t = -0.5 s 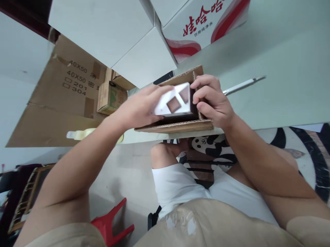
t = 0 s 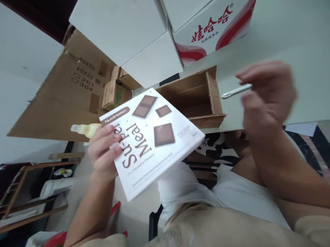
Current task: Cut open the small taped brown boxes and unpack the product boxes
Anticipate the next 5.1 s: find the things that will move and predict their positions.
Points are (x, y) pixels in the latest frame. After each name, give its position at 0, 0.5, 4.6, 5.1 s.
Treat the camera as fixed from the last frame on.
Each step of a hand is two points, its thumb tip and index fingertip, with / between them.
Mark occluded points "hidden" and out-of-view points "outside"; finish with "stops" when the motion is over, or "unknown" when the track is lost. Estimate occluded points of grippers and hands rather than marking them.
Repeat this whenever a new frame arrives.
brown cardboard shipping box: (191, 99) (191, 99) (327, 5) outside
white Super Meal chocolate box: (150, 141) (177, 182) (214, 24) (214, 24)
left hand: (121, 153)/(119, 154) (159, 180)/(148, 181) (165, 102)/(162, 109) (169, 101)/(165, 108)
right hand: (238, 95)/(234, 86) (193, 192)/(193, 146) outside outside

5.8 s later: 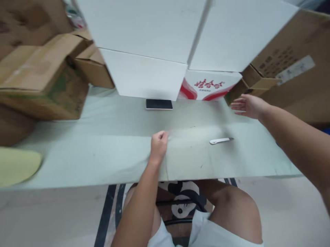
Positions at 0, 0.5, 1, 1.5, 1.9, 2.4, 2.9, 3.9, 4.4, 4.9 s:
brown cardboard box with green print: (44, 82) (44, 82) (45, 88) (59, 85) (130, 110) (182, 135) (177, 133) (197, 144) (200, 143) (201, 143)
white utility knife: (221, 141) (221, 141) (221, 141) (221, 141) (221, 141) (221, 141) (222, 139) hidden hidden (243, 149)
left hand: (167, 132)/(162, 141) (141, 135)/(135, 147) (111, 137)/(101, 154) (107, 139)/(100, 156) (71, 151)/(78, 166) (141, 134)/(144, 118) (155, 135)/(154, 122) (186, 153)/(176, 126) (187, 153)/(180, 131) (189, 151)/(180, 133)
right hand: (239, 97)/(234, 102) (120, 116)/(113, 109) (31, 114)/(10, 98) (48, 113)/(48, 95) (150, 126)/(146, 111) (213, 148)/(213, 138) (215, 141)/(210, 137) unknown

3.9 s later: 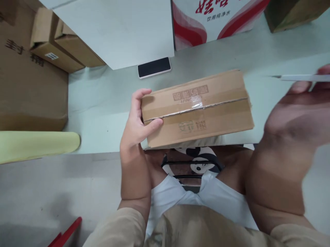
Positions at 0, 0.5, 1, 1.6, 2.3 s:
white utility knife: hidden hidden (254, 108) (261, 121) (261, 122)
left hand: (164, 124)/(150, 92) (166, 124)/(158, 98) (165, 122)/(158, 100) stops

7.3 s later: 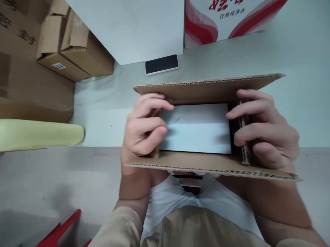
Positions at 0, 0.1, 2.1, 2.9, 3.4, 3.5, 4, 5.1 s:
brown cardboard box with green print: (201, 129) (198, 128) (235, 115) (224, 118) (220, 115) (220, 115) (217, 123) (212, 116)
pale blue product box: (193, 128) (193, 128) (229, 122) (209, 118) (201, 117) (201, 119) (209, 118) (198, 116)
left hand: (159, 131)/(161, 136) (119, 122)/(138, 134) (232, 102)/(213, 93) unknown
right hand: (256, 146)/(234, 146) (254, 142)/(234, 147) (312, 145)/(251, 130) (300, 144)/(258, 137) (301, 146)/(246, 132) (299, 144)/(250, 134) (293, 145)/(248, 132) (272, 136)/(254, 137)

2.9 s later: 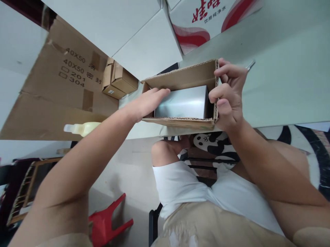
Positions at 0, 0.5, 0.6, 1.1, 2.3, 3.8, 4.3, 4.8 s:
brown cardboard box with green print: (180, 97) (180, 96) (179, 96) (181, 102) (176, 98) (165, 97) stops
pale blue product box: (185, 102) (185, 103) (183, 105) (182, 101) (180, 102) hidden hidden (187, 175)
right hand: (218, 102)/(206, 106) (216, 104)/(204, 106) (216, 103)/(204, 106) (216, 105)/(205, 105) (209, 103)/(203, 107) (181, 114)/(194, 84) unknown

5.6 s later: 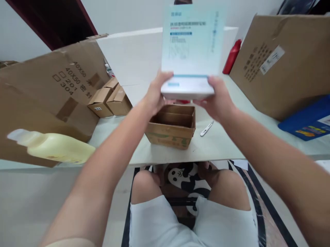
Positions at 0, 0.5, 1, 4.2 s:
pale blue product box: (192, 51) (223, 82) (230, 100) hidden
left hand: (171, 73)/(178, 81) (184, 110)/(174, 119) (210, 190)/(201, 178) (204, 179)/(195, 173)
right hand: (207, 78)/(198, 79) (237, 91)/(228, 91) (239, 105)/(237, 109) (220, 97)/(220, 101)

